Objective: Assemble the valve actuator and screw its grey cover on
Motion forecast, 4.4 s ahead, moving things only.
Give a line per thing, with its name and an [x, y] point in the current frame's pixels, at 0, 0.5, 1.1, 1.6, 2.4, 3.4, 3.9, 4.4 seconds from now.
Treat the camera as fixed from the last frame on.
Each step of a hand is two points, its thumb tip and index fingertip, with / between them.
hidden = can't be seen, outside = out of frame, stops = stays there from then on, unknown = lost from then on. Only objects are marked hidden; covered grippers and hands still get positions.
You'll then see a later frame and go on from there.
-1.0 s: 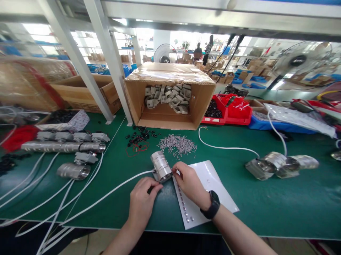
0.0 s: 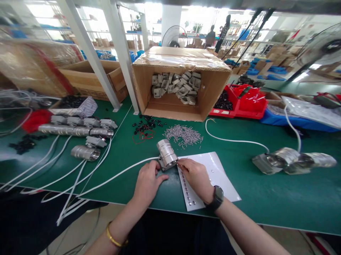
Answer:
steel valve actuator with white cable: [167, 155] [169, 156] [253, 162] [259, 165] [266, 163] hidden hidden hidden
steel valve actuator with white cable: [312, 162] [312, 162] [312, 162] [312, 162] [317, 153] hidden hidden hidden
steel valve actuator with white cable: [88, 150] [88, 150] [88, 150] [88, 150] [88, 150] [88, 150] [95, 140] [104, 159]
left hand: [166, 176]/[160, 170] [112, 152]/[124, 155] [226, 147]/[225, 132] [258, 186]/[243, 155] [271, 180]/[268, 158] unknown
right hand: [183, 166]/[177, 167] [170, 170]/[168, 155] [241, 172]/[253, 168] [293, 183]/[295, 180] [282, 160]/[286, 159] unknown

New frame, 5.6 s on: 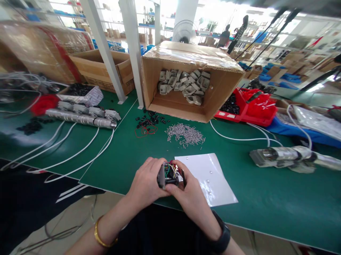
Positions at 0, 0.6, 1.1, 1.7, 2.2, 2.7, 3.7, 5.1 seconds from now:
steel valve actuator with white cable: [172, 176] [166, 198] [163, 198] [163, 196] [166, 161] [174, 166] [168, 168] [169, 168]
black tweezers: hidden [211, 173] [205, 170] [203, 169] [201, 166] [199, 161] [202, 170] [202, 170]
left hand: [169, 185]/[167, 165] [174, 209]/[178, 190] [176, 205]/[177, 192] [175, 205]/[175, 192] [175, 178]/[162, 150] [179, 186]/[168, 151] [174, 178]/[174, 161] [176, 177]/[173, 158]
right hand: [169, 186]/[170, 163] [216, 163]/[199, 170] [192, 164]/[191, 168] [193, 166]/[192, 169] unknown

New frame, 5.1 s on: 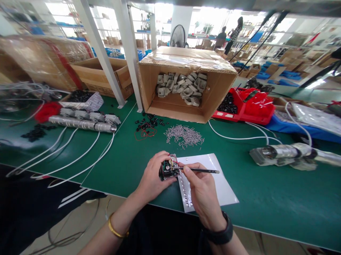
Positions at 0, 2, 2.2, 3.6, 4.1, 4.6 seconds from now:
steel valve actuator with white cable: [169, 169] hidden [168, 157] [171, 167] [164, 168] [164, 169]
grey plastic cover: hidden hidden [191, 116] [179, 165] [168, 169] [169, 169]
black tweezers: [198, 170] hidden [196, 109] [189, 160] [184, 172] [184, 171]
right hand: [185, 166]/[187, 167] [191, 94]/[195, 94] [191, 109]/[189, 110] [177, 164]/[179, 150] [170, 173]/[170, 163] [170, 173]/[170, 165]

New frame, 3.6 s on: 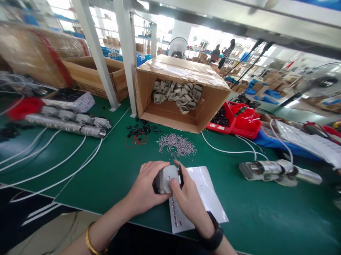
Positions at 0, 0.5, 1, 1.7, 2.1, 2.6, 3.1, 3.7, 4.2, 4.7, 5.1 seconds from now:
steel valve actuator with white cable: [161, 181] [154, 183] [154, 184] [154, 187] [154, 187] [142, 192] [143, 189] [152, 188] [152, 186] [153, 176] [153, 175]
grey plastic cover: [170, 179] [159, 185] [159, 185] [158, 188] [157, 188] [137, 201] [144, 190] [154, 190] [155, 187] [156, 177] [159, 176]
black tweezers: [181, 175] [175, 188] [175, 188] [174, 191] [169, 192] [157, 201] [163, 192] [170, 193] [171, 191] [174, 178] [174, 180]
left hand: [167, 189]/[170, 166] [164, 170]/[161, 177] [164, 168]/[161, 177] [160, 174]/[160, 182] [159, 172]/[161, 177] [133, 203]/[144, 184] [143, 196]/[150, 168] [155, 203]/[162, 172] [157, 174]/[156, 182] [159, 163]/[160, 168] [160, 190]/[160, 163]
right hand: [168, 179]/[171, 162] [160, 190]/[161, 176] [160, 189]/[161, 179] [156, 195]/[159, 182] [150, 196]/[158, 185] [130, 216]/[144, 189] [140, 201]/[151, 186] [152, 195]/[157, 191] [153, 194]/[156, 189] [156, 180]/[158, 174] [158, 181]/[159, 178]

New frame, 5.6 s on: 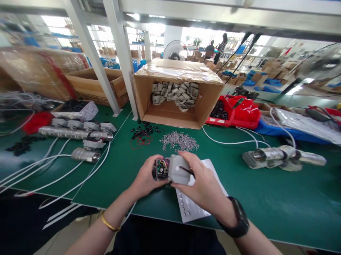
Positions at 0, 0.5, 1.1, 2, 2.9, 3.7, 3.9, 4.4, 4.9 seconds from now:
steel valve actuator with white cable: [161, 169] [160, 171] [159, 169] [158, 170] [134, 174] [149, 178] [152, 177] [175, 165] [203, 166]
grey plastic cover: [180, 170] [189, 171] [189, 171] hidden [158, 165] [163, 170] [163, 169] [167, 178] [175, 185]
black tweezers: [187, 171] [198, 179] [189, 180] [198, 173] [172, 160] [180, 170] [179, 169] [173, 171] [193, 144]
left hand: [166, 180]/[162, 158] [167, 179]/[161, 158] [168, 179]/[162, 158] [168, 179]/[161, 157] [163, 177]/[155, 168] [164, 154]/[161, 167] [162, 155]/[160, 167] [156, 177]/[165, 172] [154, 167]/[157, 169]
right hand: [174, 180]/[177, 155] [206, 171]/[188, 176] [176, 176]/[175, 175] [188, 168]/[186, 167] [158, 179]/[156, 153] [162, 174]/[167, 168] [163, 173]/[165, 169] [175, 177]/[167, 169] [190, 145]/[192, 142]

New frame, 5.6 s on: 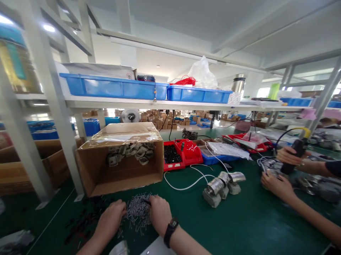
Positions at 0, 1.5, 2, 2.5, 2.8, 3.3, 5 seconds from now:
steel valve actuator with white cable: [120, 249] outside outside stops
black tweezers: [146, 202] outside outside outside outside outside [164, 211]
left hand: [123, 210]/[124, 216] outside unknown
right hand: [153, 205]/[148, 205] outside outside outside outside outside [162, 218]/[163, 216]

